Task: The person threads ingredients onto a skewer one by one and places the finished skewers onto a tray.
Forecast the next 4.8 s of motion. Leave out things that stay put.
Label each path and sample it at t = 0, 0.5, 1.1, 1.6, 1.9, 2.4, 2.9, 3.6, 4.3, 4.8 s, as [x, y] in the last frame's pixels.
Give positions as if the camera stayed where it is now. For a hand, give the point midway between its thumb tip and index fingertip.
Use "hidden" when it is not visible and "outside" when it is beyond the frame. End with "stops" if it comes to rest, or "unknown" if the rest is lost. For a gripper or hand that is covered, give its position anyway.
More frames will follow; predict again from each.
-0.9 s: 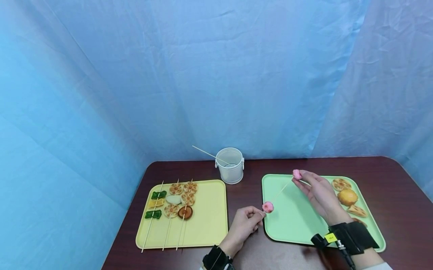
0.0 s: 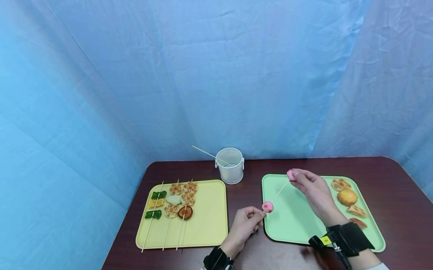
round pink food piece: [268, 207] [269, 205] [268, 205] [270, 205] [270, 201] [266, 201] [263, 201] stops
round pink food piece: [292, 175] [288, 178] [285, 182] [283, 186] [277, 190] [273, 189] [270, 189] stops
round pink food piece: hidden [325, 190] [325, 190] [325, 190] [325, 190] [325, 190] hidden hidden hidden [317, 184]
right hand: [293, 172] [290, 175] [287, 178] [285, 181] [279, 185] [287, 181] [309, 173] [319, 182] [322, 188] [312, 182]

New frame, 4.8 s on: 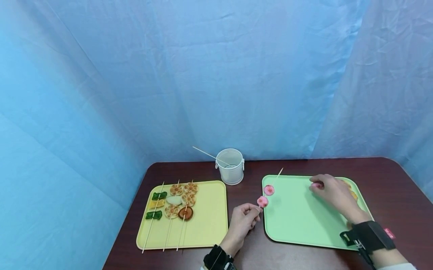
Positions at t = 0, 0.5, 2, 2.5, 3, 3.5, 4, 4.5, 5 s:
round pink food piece: [269, 191] [269, 191] [276, 197] stops
round pink food piece: [317, 185] [308, 185] [298, 175] [295, 174] [292, 173] [287, 178] [281, 183] [280, 185] [282, 187]
right hand: [312, 183] [303, 183] [298, 172] [296, 171] [294, 170] [288, 174] [282, 180] [281, 182] [282, 183]

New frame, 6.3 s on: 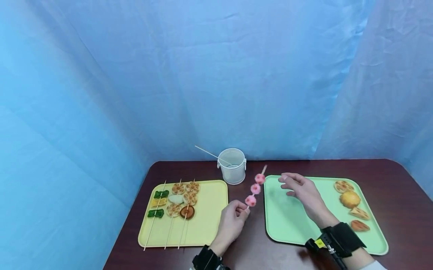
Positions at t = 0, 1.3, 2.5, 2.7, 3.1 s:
wooden skewer: [249, 205] [202, 209] stops
round pink food piece: [251, 201] [203, 204] [205, 207] stops
round pink food piece: [256, 189] [205, 192] [206, 197] stops
round pink food piece: [260, 178] [206, 183] [208, 188] stops
left hand: [249, 210] [204, 213] [208, 196] [208, 171] [203, 151]
right hand: [283, 174] [290, 176] [289, 180] [289, 181] [292, 183]

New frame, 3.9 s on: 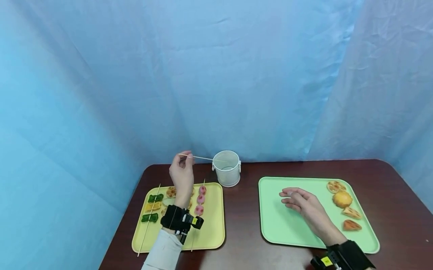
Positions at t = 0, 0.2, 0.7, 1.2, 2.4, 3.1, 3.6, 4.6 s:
wooden skewer: [205, 158] [202, 158] [213, 162] [258, 171] [277, 194] [273, 201] [269, 201] [253, 199]
left hand: [193, 153] [186, 155] [192, 160] [227, 169] [255, 196] [268, 211] [265, 214] [252, 210]
right hand: [286, 189] [285, 189] [274, 187] [270, 182] [285, 185] [280, 187] [282, 186] [330, 208]

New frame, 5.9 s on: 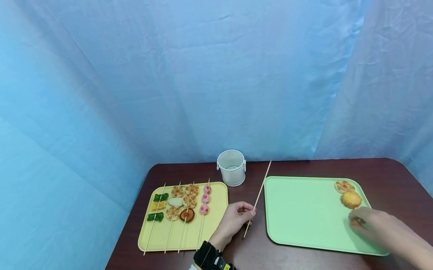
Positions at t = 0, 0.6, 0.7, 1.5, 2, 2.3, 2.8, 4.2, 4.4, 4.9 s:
wooden skewer: [258, 200] [258, 199] [258, 199] [272, 208] [273, 210] [273, 212] [274, 213] [275, 201] stops
orange carrot chunk: [357, 223] [329, 192] [326, 190] [299, 176] [296, 173] [295, 173] [294, 174] [277, 191] [275, 193] [271, 199]
left hand: [256, 211] [256, 211] [256, 211] [267, 222] [268, 224] [268, 225] [269, 227] [275, 211] stops
right hand: [350, 224] [331, 186] [329, 184] [305, 174] [303, 173] [302, 173] [301, 174] [281, 186] [278, 189] [274, 194]

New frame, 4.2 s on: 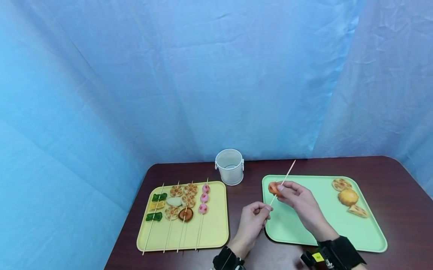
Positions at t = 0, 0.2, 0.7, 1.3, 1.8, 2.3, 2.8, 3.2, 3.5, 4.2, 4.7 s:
wooden skewer: [273, 200] [273, 199] [272, 198] [266, 196] [262, 198] stops
orange carrot chunk: [275, 189] [273, 192] [269, 197] [264, 196] [259, 197] stops
grilled yellow wedge: [358, 211] [358, 211] [358, 211] [358, 211] [358, 211] [358, 211] [357, 210] [357, 210] [356, 210] [353, 202] [332, 195]
left hand: [273, 209] [273, 208] [272, 208] [266, 206] [261, 207] stops
right hand: [279, 184] [276, 188] [272, 193] [296, 187] [339, 193] [354, 202] [351, 209] [353, 211] [354, 212] [349, 201] [332, 187]

